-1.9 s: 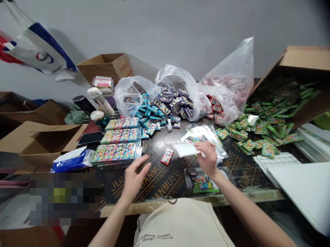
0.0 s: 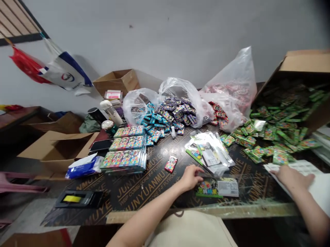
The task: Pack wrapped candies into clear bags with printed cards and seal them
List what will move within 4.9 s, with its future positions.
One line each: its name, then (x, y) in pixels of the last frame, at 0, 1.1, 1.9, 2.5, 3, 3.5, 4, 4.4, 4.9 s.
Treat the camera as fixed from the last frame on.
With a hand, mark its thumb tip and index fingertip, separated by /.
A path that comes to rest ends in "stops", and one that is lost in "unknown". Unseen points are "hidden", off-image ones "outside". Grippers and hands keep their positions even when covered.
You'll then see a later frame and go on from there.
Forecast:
white sticker sheet: hidden (190, 159) (187, 156) (189, 184) (201, 181) (200, 183) (198, 181) (216, 180) (232, 183)
clear bag with printed card: (218, 188) (218, 188) (218, 188) (218, 188) (222, 173) (217, 171) (211, 169) (241, 137) (237, 181)
left hand: (203, 181)/(204, 172) (190, 165)/(189, 160) (182, 169)/(180, 163) (180, 165)/(178, 169) (184, 160)/(182, 163) (185, 165)/(182, 168) (183, 165)/(181, 168) (201, 160)/(198, 163) (213, 161)/(210, 161)

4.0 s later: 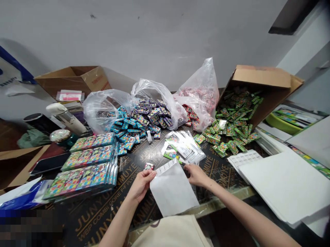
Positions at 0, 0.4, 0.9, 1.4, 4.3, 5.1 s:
white sticker sheet: (173, 188) (190, 181) (202, 181) (195, 181) stops
clear bag with printed card: (186, 171) (208, 138) (208, 178) (209, 181) stops
clear bag with printed card: hidden hidden (180, 149) (176, 149) (149, 183) (149, 196)
red wrapped candy: (149, 167) (149, 167) (149, 167) (141, 160) (114, 158) (114, 158)
left hand: (157, 174)/(156, 177) (175, 165)/(173, 168) (187, 163)/(185, 164) (142, 168)/(134, 157) (139, 184)/(143, 176) (144, 178)/(146, 175)
right hand: (185, 177)/(186, 171) (217, 147)/(217, 145) (213, 168)/(213, 166) (170, 149)/(173, 140) (150, 172)/(152, 169) (158, 170)/(155, 167)

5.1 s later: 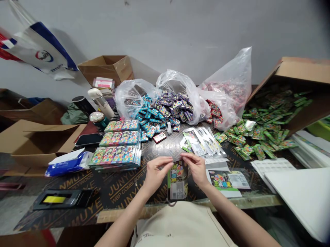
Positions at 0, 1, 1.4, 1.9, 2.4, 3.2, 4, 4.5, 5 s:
clear bag with printed card: (178, 180) (173, 182) (160, 176) (158, 177) (161, 182) (162, 182) (160, 177) (159, 179) (162, 178)
red wrapped candy: (160, 137) (160, 137) (160, 137) (160, 137) (160, 137) (160, 137) (160, 137) (173, 150) (188, 129)
blue wrapped candy: hidden hidden hidden (147, 132) (151, 143) (190, 168) (177, 169) hidden hidden
left hand: (172, 164)/(173, 161) (165, 164)/(166, 166) (142, 181)/(139, 176) (172, 190)/(168, 166) (172, 195)/(171, 170) (177, 192)/(174, 167) (168, 186)/(163, 160) (166, 190)/(167, 165) (167, 189)/(168, 165)
right hand: (184, 159)/(181, 156) (185, 178)/(183, 161) (169, 159)/(169, 147) (143, 142)/(142, 128) (154, 150)/(147, 137) (191, 178)/(187, 160) (180, 168)/(177, 157) (173, 154)/(173, 141) (185, 117)/(187, 111)

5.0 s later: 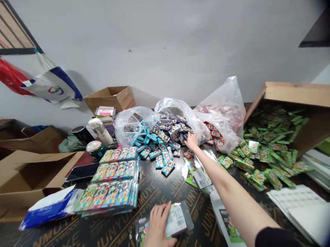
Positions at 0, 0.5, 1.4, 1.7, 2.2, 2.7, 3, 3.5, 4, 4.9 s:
clear bag with printed card: (164, 224) (162, 229) (162, 229) (162, 229) (164, 230) (164, 225) (164, 227) (164, 234) (164, 234) (169, 227)
red wrapped candy: (189, 154) (189, 154) (189, 154) (189, 154) (189, 154) (189, 154) (190, 154) (176, 191) (191, 205) hidden
purple wrapped candy: (186, 138) (179, 167) (185, 206) (190, 238) (198, 214) (188, 219) hidden hidden hidden hidden
left hand: (171, 242)/(170, 203) (176, 204)/(172, 188) (183, 196)/(182, 187) (190, 220)/(187, 197) outside/(175, 205) (173, 239)/(170, 198) (173, 241)/(173, 202) (179, 211)/(174, 191) (186, 220)/(185, 204) (182, 235)/(178, 199)
right hand: (185, 141)/(187, 134) (182, 166)/(181, 158) (190, 222)/(190, 192) outside/(188, 211) (203, 227)/(196, 201) (194, 230)/(191, 200) (189, 167)/(193, 154) (180, 200)/(172, 179) (196, 224)/(191, 195) (217, 190)/(219, 175)

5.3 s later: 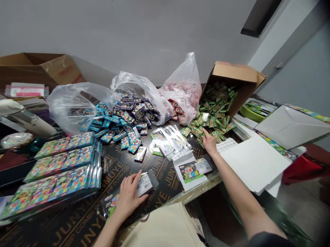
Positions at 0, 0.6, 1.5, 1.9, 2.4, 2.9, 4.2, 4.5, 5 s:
clear bag with printed card: (130, 193) (124, 202) (120, 193) (118, 197) (117, 198) (123, 200) (143, 192) (144, 191) (147, 190)
green wrapped candy: (203, 137) (137, 181) (155, 172) (156, 168) (151, 171) (146, 187) hidden hidden hidden
left hand: (146, 192)/(142, 171) (146, 182)/(144, 174) (132, 196)/(127, 176) (128, 200)/(124, 177) (126, 203)/(124, 178) (132, 207)/(130, 175) (139, 170)/(140, 168) (142, 170)/(142, 171) (141, 172)/(151, 167)
right hand: (201, 137)/(201, 131) (150, 193)/(145, 162) (162, 175)/(157, 164) (166, 173)/(152, 160) (159, 179)/(147, 165) (154, 199)/(140, 175) (149, 165)/(147, 164) (149, 166)/(149, 166) (175, 155)/(174, 154)

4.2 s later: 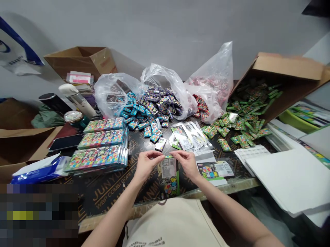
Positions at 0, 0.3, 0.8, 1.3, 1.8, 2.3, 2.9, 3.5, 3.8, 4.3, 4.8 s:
clear bag with printed card: (170, 176) (171, 176) (172, 176) (171, 176) (170, 178) (170, 178) (161, 171) (166, 171) (165, 180) (164, 181) (162, 182)
left hand: (164, 157)/(164, 155) (167, 157)/(166, 158) (165, 160)/(175, 157) (166, 160)/(171, 158) (167, 163)/(168, 164) (168, 162)/(168, 162) (161, 190)/(174, 172) (163, 159)/(164, 152) (162, 164)/(163, 157) (165, 165)/(166, 160) (164, 165)/(165, 162)
right hand: (174, 154)/(171, 153) (173, 155)/(172, 155) (194, 150)/(193, 150) (196, 157)/(194, 160) (178, 152)/(179, 153) (166, 161)/(168, 158) (197, 154)/(197, 152) (194, 152)/(193, 147) (176, 160)/(174, 149) (171, 160)/(170, 147) (172, 155)/(170, 150)

